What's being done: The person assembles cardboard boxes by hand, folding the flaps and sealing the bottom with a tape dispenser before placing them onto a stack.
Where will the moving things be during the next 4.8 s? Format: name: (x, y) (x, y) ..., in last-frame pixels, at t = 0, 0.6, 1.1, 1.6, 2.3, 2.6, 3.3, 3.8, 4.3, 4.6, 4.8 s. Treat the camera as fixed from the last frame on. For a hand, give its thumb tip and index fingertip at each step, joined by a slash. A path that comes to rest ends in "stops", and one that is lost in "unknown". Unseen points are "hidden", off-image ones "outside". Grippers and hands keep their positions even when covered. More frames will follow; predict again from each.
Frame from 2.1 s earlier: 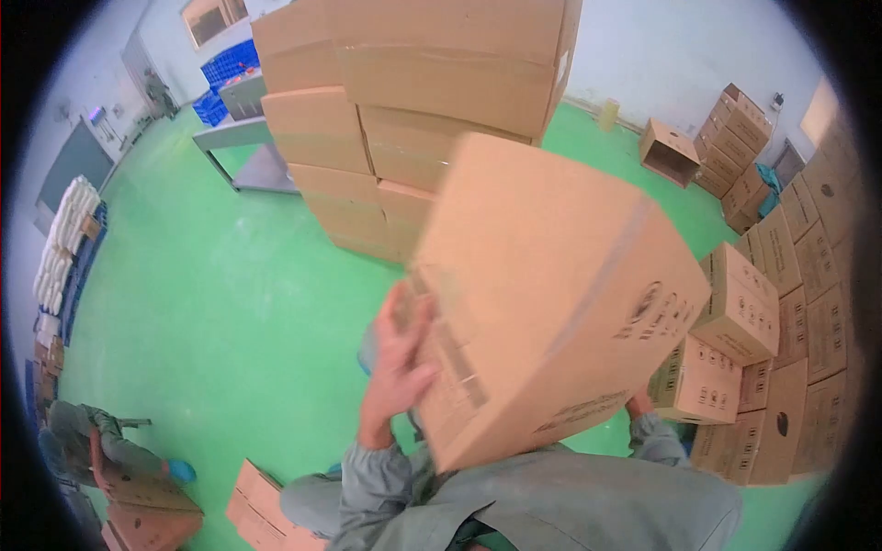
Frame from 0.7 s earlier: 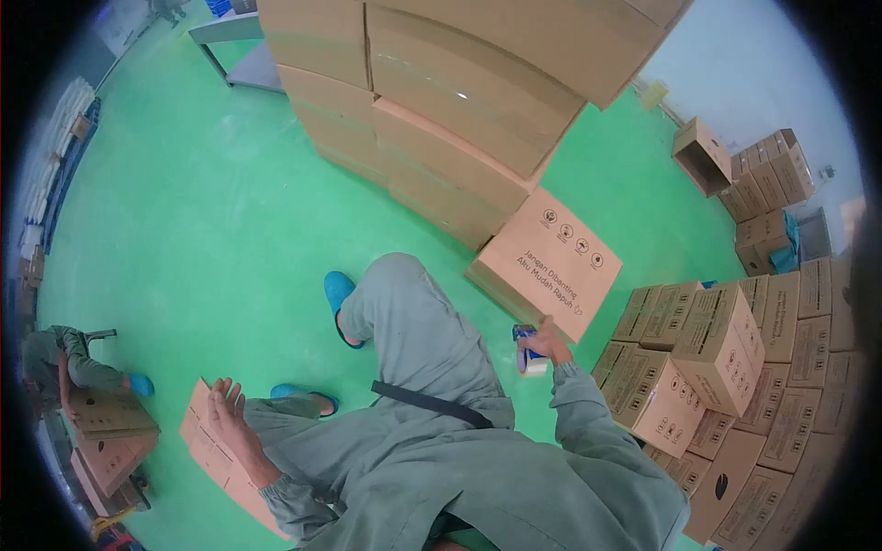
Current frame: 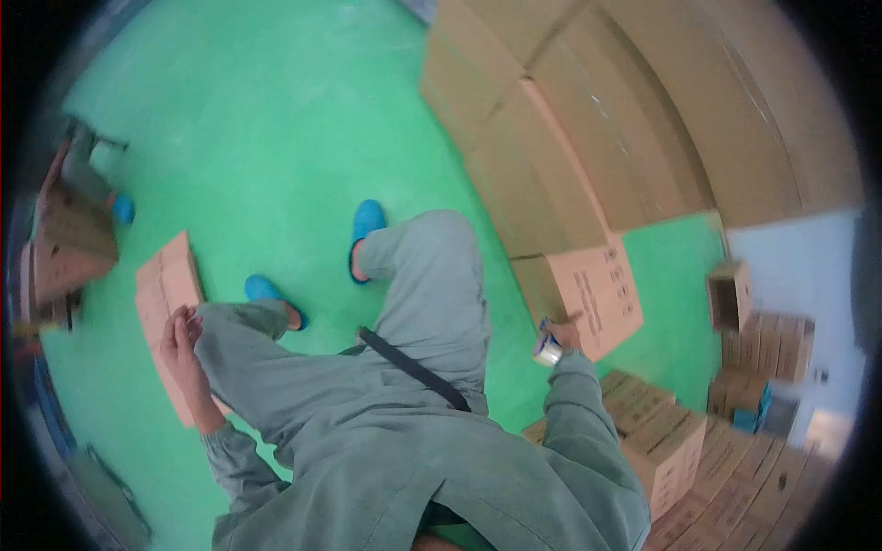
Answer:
brown printed cardboard box: (168, 310) (173, 341) (190, 332) (183, 338) (136, 279) (295, 244) (335, 242) (323, 251) (279, 283) (294, 286) (296, 283)
blue tape dispenser with clear tape: (549, 346) hidden hidden hidden (459, 339) (324, 335) (353, 348) (425, 277) (366, 254) (369, 257) (375, 259)
left hand: (176, 318)/(183, 306) (220, 391)/(228, 391) (222, 402)/(231, 405) (218, 407)/(235, 398) (198, 340)/(210, 340) (342, 373)/(338, 367) (327, 239)/(333, 242) (285, 317)/(287, 310) (325, 370)/(313, 354) (332, 323)/(325, 326) (334, 318)/(321, 317)
right hand: (545, 327)/(577, 310) (434, 317)/(448, 284) (326, 253)/(337, 229) (372, 273)/(385, 260) (490, 342)/(489, 304) (307, 319)/(315, 297) (324, 355)/(350, 326) (391, 302)/(405, 277) (341, 279)/(346, 264) (344, 285)/(354, 270) (350, 285)/(362, 274)

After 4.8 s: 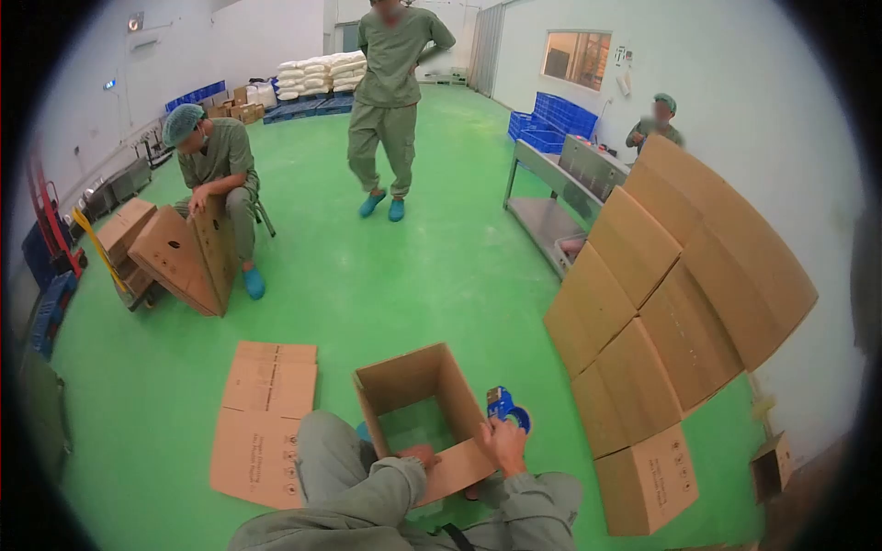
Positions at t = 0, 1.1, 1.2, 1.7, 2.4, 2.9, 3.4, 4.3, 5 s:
blue tape dispenser with clear tape: (507, 413) (460, 430) (458, 431) (462, 425) (435, 454) (432, 449) (410, 399) (431, 445) (445, 468)
left hand: (442, 457)/(426, 455) (410, 449)/(401, 424) (388, 426)/(380, 400) (427, 400)/(421, 377) (430, 410)/(428, 393) (428, 417)/(429, 424) (391, 350)/(389, 355) (414, 375)/(404, 374) (432, 485)/(439, 438)
right hand: (483, 426)/(492, 423) (442, 447)/(446, 435) (443, 450)/(442, 438) (451, 445)/(446, 421) (430, 469)/(441, 438) (426, 465)/(438, 431) (406, 408)/(419, 391) (424, 450)/(429, 438) (438, 478)/(445, 454)

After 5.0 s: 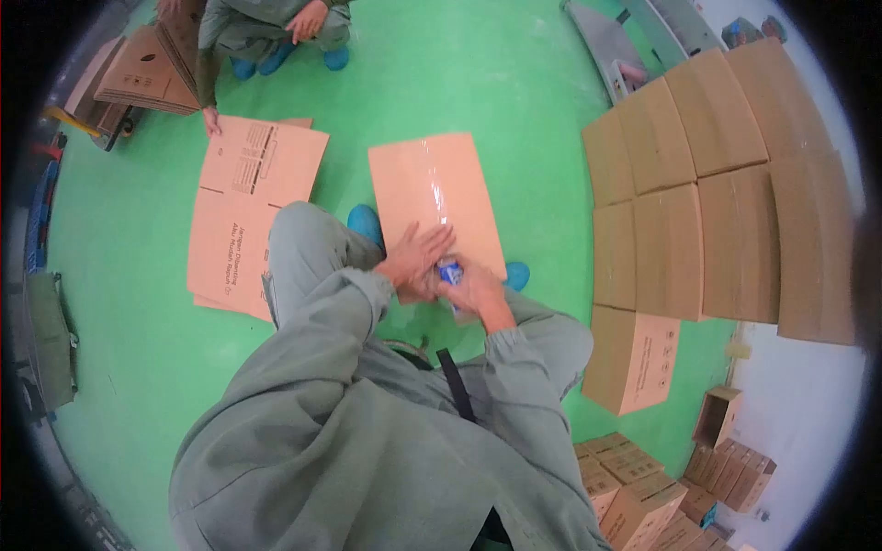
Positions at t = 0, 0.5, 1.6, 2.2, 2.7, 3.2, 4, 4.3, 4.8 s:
brown printed cardboard box: (436, 209) (435, 219) (459, 209) (650, 436) (656, 408) (644, 384) stops
blue tape dispenser with clear tape: (452, 278) (461, 312) hidden hidden hidden (621, 455) (607, 394) (570, 384) (534, 305)
left hand: (431, 294)/(451, 235) (437, 288)/(450, 234) (404, 180)/(389, 155) (582, 413)/(628, 390) (632, 389)/(655, 359) (461, 258)/(463, 243) (314, 298)/(317, 287) (313, 292)/(315, 281) (313, 281)/(313, 272)
right hand: (442, 290)/(455, 259) (449, 315)/(465, 308) (481, 282)/(494, 276) (560, 494)/(572, 497) (612, 465)/(615, 465) (620, 438)/(622, 441) (616, 377)/(630, 376) (585, 375)/(601, 371) (545, 312)/(557, 290)

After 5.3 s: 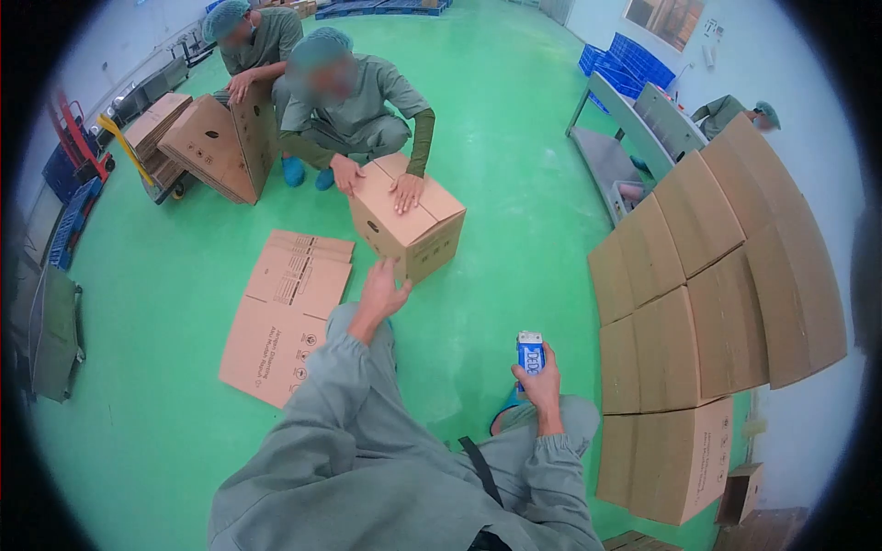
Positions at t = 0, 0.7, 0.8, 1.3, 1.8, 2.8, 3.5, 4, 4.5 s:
brown printed cardboard box: (407, 218) (477, 296) (495, 321) (476, 358) (461, 363) (464, 362) (470, 377) (464, 368) (465, 368)
blue tape dispenser with clear tape: (531, 358) (540, 360) (543, 357) (572, 366) (521, 344) (476, 375) (458, 333) (468, 373) (490, 416)
left hand: (405, 282)/(393, 260) (433, 271)/(412, 239) (460, 295)/(455, 266) (467, 334)/(451, 335) (461, 322)/(460, 300) (468, 340)/(466, 348) (446, 312)/(435, 305) (466, 304)/(452, 302) (474, 429)/(486, 388)
right hand: (516, 370)/(543, 345) (525, 369)/(552, 349) (528, 370)/(556, 348) (555, 381)/(589, 351) (512, 348)/(531, 327) (471, 394)/(486, 356) (451, 344)/(462, 324) (463, 382)/(468, 362) (485, 426)/(490, 399)

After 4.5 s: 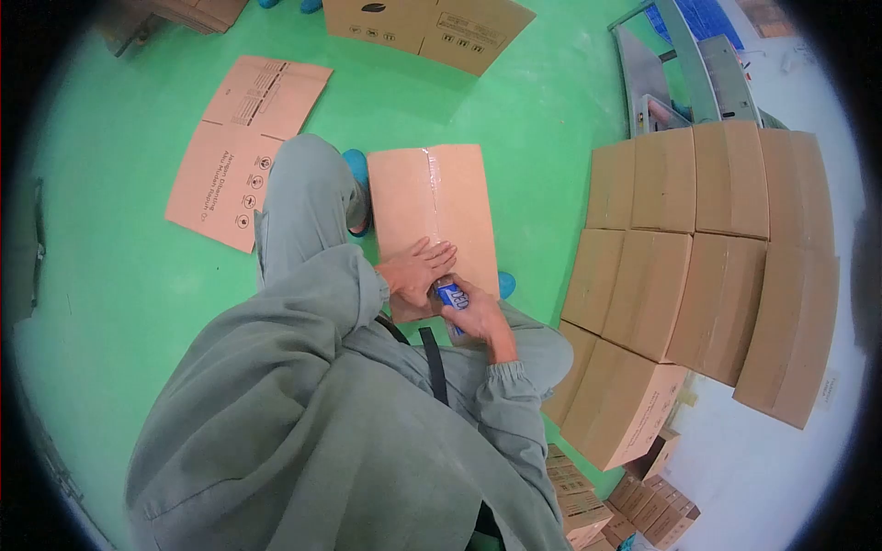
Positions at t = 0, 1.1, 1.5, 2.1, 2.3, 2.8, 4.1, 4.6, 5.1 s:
brown printed cardboard box: (433, 229) (442, 157) (455, 170) (741, 413) (697, 490) (683, 422) (690, 387) stops
brown printed cardboard box: (427, 28) (427, 28) (427, 28) (427, 28) (427, 28) (427, 28) (427, 28) (427, 28) (492, 145)
blue tape dispenser with clear tape: (452, 298) (433, 270) (454, 282) (583, 476) (553, 523) (609, 484) (622, 302) (523, 248) (504, 261)
left hand: (428, 308)/(453, 259) (451, 158)/(456, 114) (450, 113)/(436, 83) (677, 419)/(775, 354) (669, 472)/(736, 442) (681, 392)/(702, 355) (502, 207)/(494, 184) (425, 162)/(415, 144) (472, 168)/(477, 132)
right hand: (444, 310)/(456, 276) (421, 263)/(435, 260) (451, 251)/(453, 243) (596, 486)/(596, 478) (564, 534)/(565, 530) (621, 486)/(622, 484) (638, 314)/(647, 293) (515, 253)/(527, 231) (500, 279)/(507, 247)

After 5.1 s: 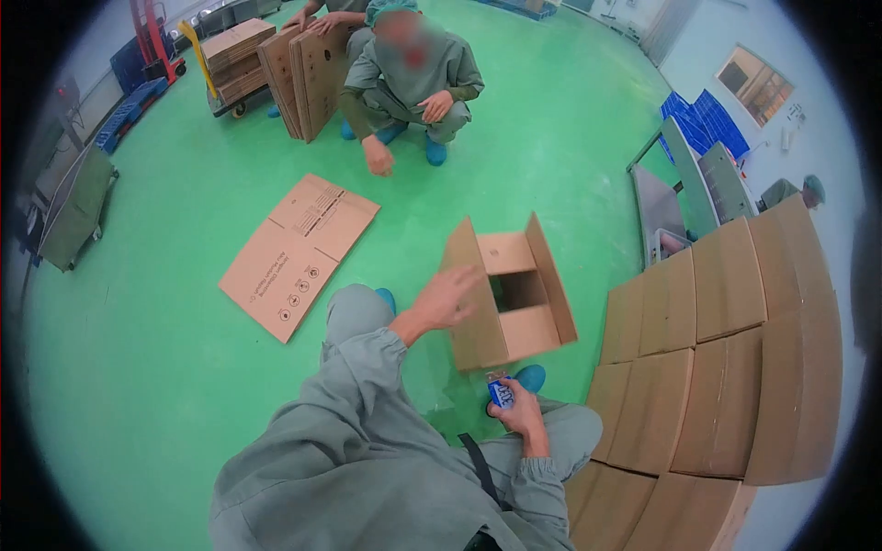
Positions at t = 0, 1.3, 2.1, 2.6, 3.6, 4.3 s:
brown printed cardboard box: (507, 293) (452, 324) stops
blue tape dispenser with clear tape: (500, 394) (512, 394) (500, 332) (494, 338) (482, 351) (473, 362)
left hand: (475, 308)/(482, 278) (473, 355)/(448, 348) (450, 292)/(448, 269) (448, 299)/(452, 278) (449, 326)/(454, 306) (465, 325)/(461, 341)
right hand: (494, 408)/(506, 382) (499, 401)/(512, 385) (496, 334)/(513, 316) (484, 350)/(510, 324) (473, 373)/(501, 338) (465, 388)/(493, 347)

